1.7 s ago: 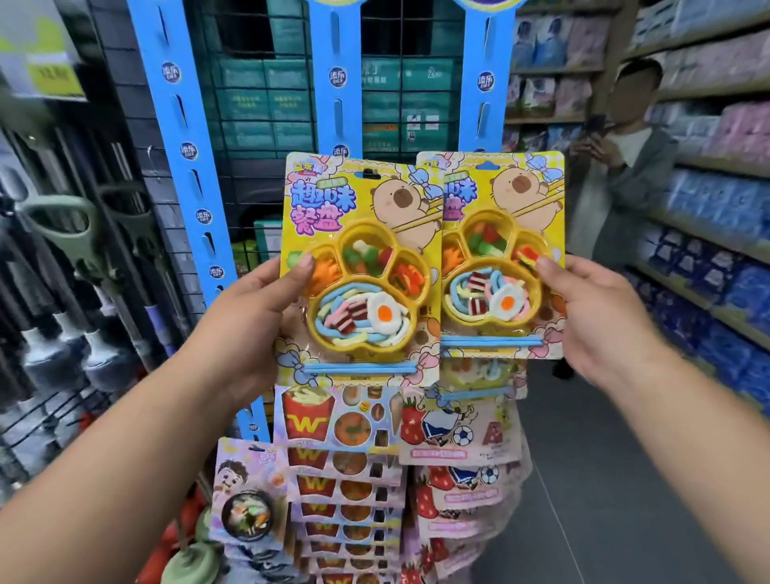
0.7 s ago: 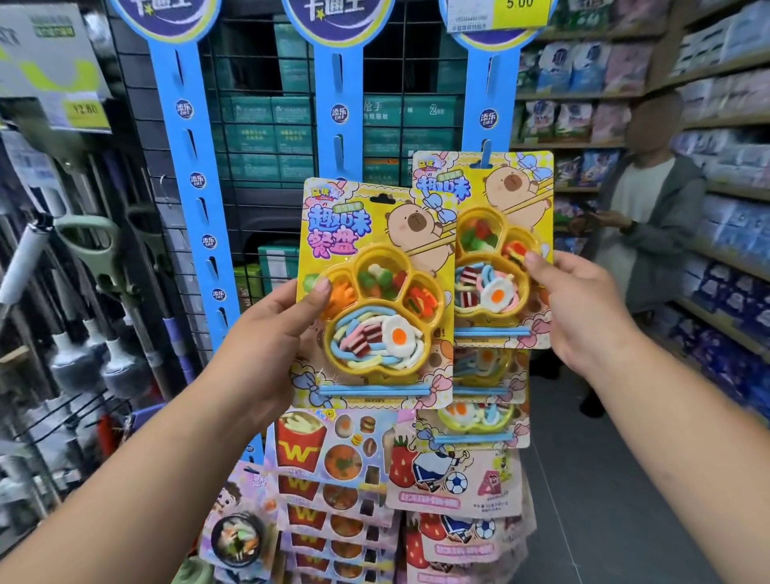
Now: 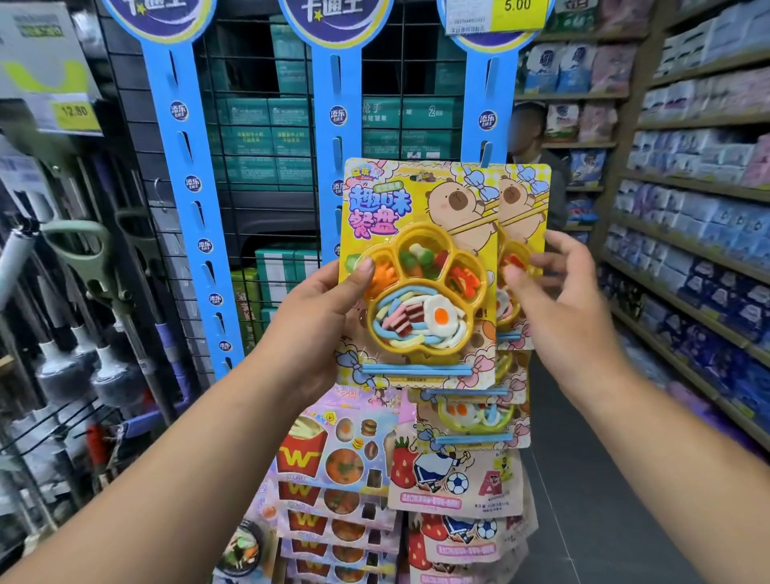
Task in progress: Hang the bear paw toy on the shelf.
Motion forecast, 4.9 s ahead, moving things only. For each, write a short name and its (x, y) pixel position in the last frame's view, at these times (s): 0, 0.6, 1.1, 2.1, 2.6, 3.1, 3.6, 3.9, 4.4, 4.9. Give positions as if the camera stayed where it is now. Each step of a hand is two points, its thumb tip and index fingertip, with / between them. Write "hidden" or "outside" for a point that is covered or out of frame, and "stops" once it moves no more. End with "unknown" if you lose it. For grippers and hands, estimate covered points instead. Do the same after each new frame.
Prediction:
yellow bear paw toy pack: (417, 275) (484, 197) (489, 158) (487, 193) (480, 197) stops
yellow bear paw toy pack: (517, 253) (475, 313) stops
left hand: (372, 264)/(391, 265) (456, 206)/(420, 150) (462, 167)/(415, 106) (459, 211)/(414, 149) (450, 245)/(401, 197) (460, 308)/(422, 282) (441, 365)/(408, 340) (437, 393)/(412, 353) (444, 435)/(400, 391) (445, 499)/(415, 467)
right hand: (506, 264)/(542, 227) (514, 218)/(556, 163) (521, 175)/(560, 118) (519, 213)/(556, 161) (521, 247)/(565, 206) (503, 311)/(522, 271) (501, 382)/(514, 336) (503, 399)/(518, 350) (493, 462)/(510, 411) (500, 492)/(504, 454)

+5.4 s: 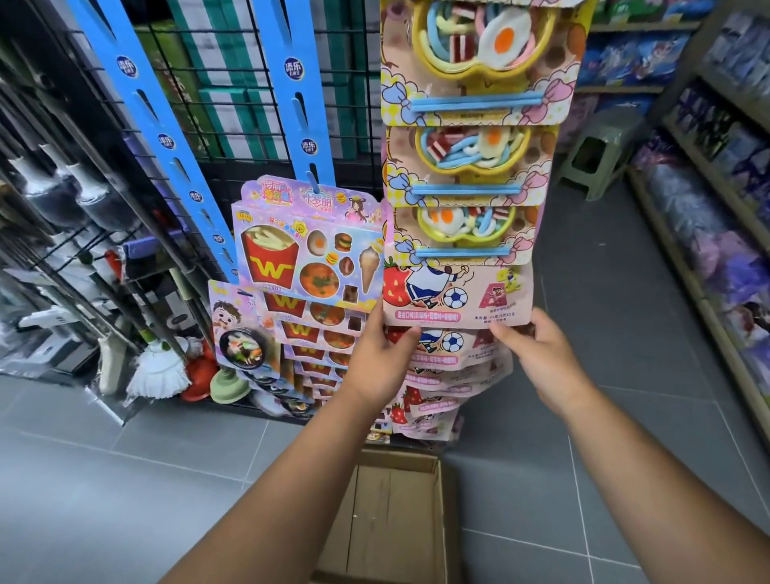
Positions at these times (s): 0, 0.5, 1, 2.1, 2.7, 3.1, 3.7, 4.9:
left hand: (415, 328)/(406, 303) (418, 348)/(396, 328) (420, 344)/(398, 330) (406, 355)/(403, 336) (407, 371)/(409, 350) (406, 377)/(406, 356) (406, 389)/(401, 363) (403, 399)/(396, 390)
right hand: (489, 326)/(496, 309) (497, 386)/(495, 335) (493, 389)/(487, 360) (526, 347)/(514, 332) (497, 375)/(477, 356) (507, 355)/(481, 341) (509, 382)/(474, 372) (457, 411)/(451, 386)

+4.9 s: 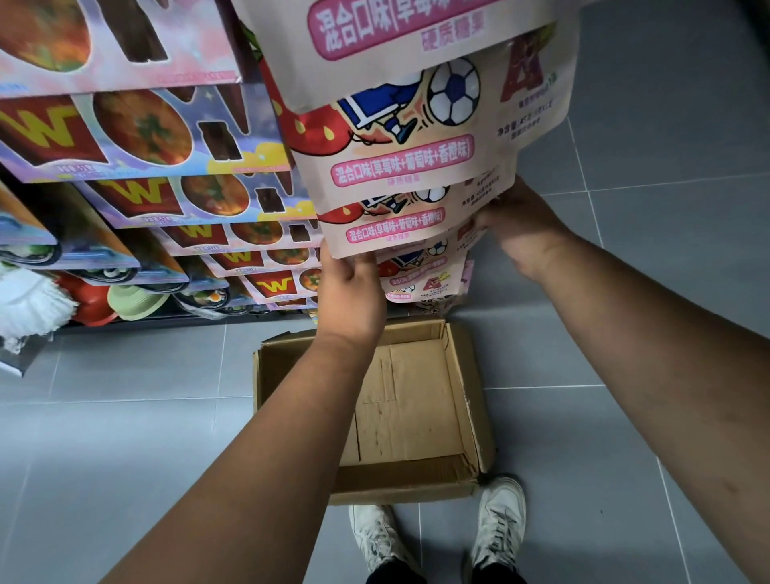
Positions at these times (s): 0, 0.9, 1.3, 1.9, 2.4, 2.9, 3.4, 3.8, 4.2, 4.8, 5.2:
left hand: (362, 230)/(349, 222) (346, 198)/(323, 170) (345, 199)/(314, 162) outside unknown
right hand: (478, 229)/(456, 186) (489, 146)/(472, 157) (527, 146)/(500, 148) (583, 7)/outside unknown

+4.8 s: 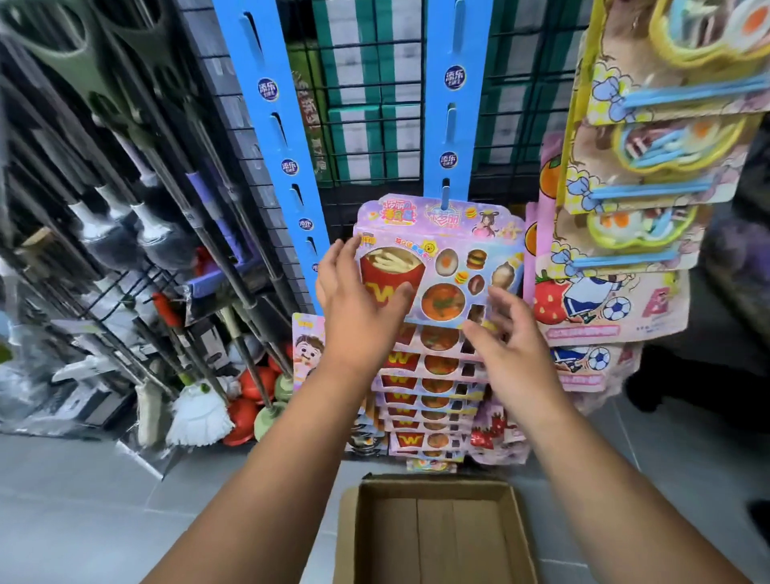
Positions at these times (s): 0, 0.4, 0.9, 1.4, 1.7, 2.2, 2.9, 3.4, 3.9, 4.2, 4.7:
left hand: (404, 285)/(359, 242) (390, 288)/(365, 257) (385, 311)/(379, 295) (386, 318)/(379, 320) (384, 324)/(371, 318) (381, 331)/(372, 320) (368, 335)/(368, 333) (365, 327)/(367, 328) (379, 334)/(366, 327) (388, 344)/(381, 341) (383, 351)/(385, 355)
right hand: (463, 319)/(484, 283) (473, 325)/(511, 282) (479, 350)/(505, 309) (476, 381)/(499, 336) (476, 384)/(506, 343) (471, 389)/(493, 351) (478, 390)/(490, 353) (482, 391)/(491, 354) (481, 388)/(487, 358) (472, 402)/(486, 367) (470, 408)/(475, 379)

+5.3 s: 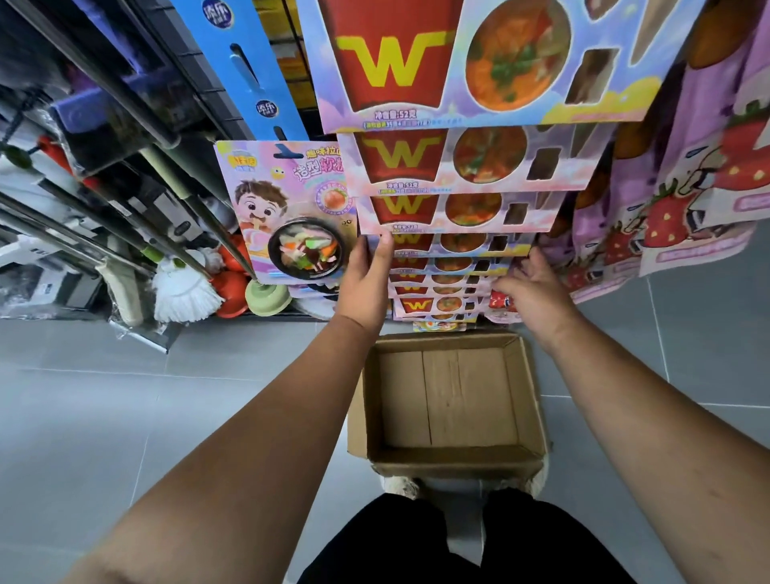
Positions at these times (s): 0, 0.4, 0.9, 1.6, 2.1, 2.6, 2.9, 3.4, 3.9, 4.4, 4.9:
left hand: (388, 234)/(379, 226) (414, 277)/(387, 245) (410, 284)/(384, 253) (402, 286)/(382, 262) (408, 280)/(381, 257) (410, 286)/(380, 264) (383, 272)/(376, 264) (382, 274)/(384, 260) (385, 274)/(389, 261) (397, 283)/(383, 263) (403, 282)/(394, 264)
right hand: (494, 286)/(498, 253) (486, 295)/(504, 260) (485, 295)/(519, 254) (477, 308)/(504, 269) (478, 307)/(501, 272) (477, 303)/(493, 269) (476, 303)/(494, 270) (479, 304)/(500, 274) (475, 304)/(499, 272) (485, 299)/(493, 271) (477, 303)/(492, 274)

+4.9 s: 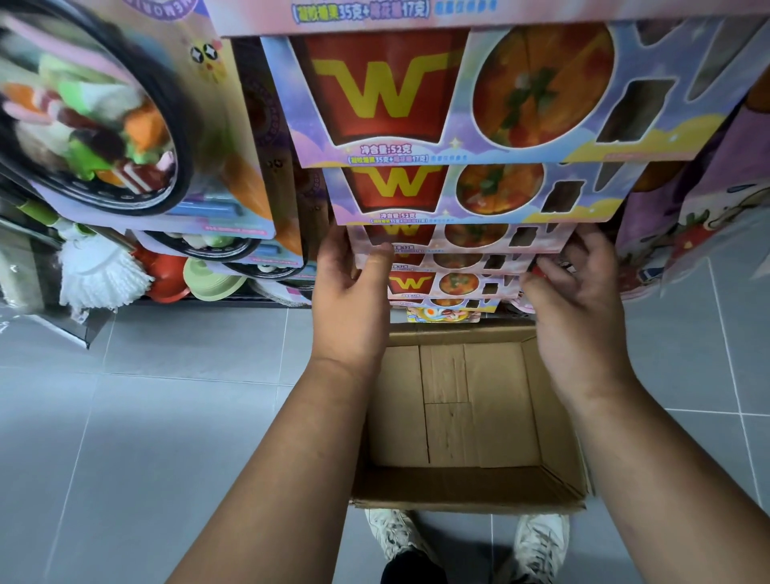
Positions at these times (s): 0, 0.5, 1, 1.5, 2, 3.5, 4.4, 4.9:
left hand: (384, 241)/(368, 210) (399, 262)/(368, 222) (395, 278)/(372, 243) (402, 280)/(377, 251) (398, 272)/(380, 247) (383, 307)/(363, 278) outside (58, 140)/(82, 92)
right hand: (519, 281)/(548, 227) (500, 291)/(516, 248) (498, 300)/(514, 256) (479, 311)/(492, 269) (482, 310)/(496, 270) (471, 332)/(491, 290) outside (91, 203)/(226, 105)

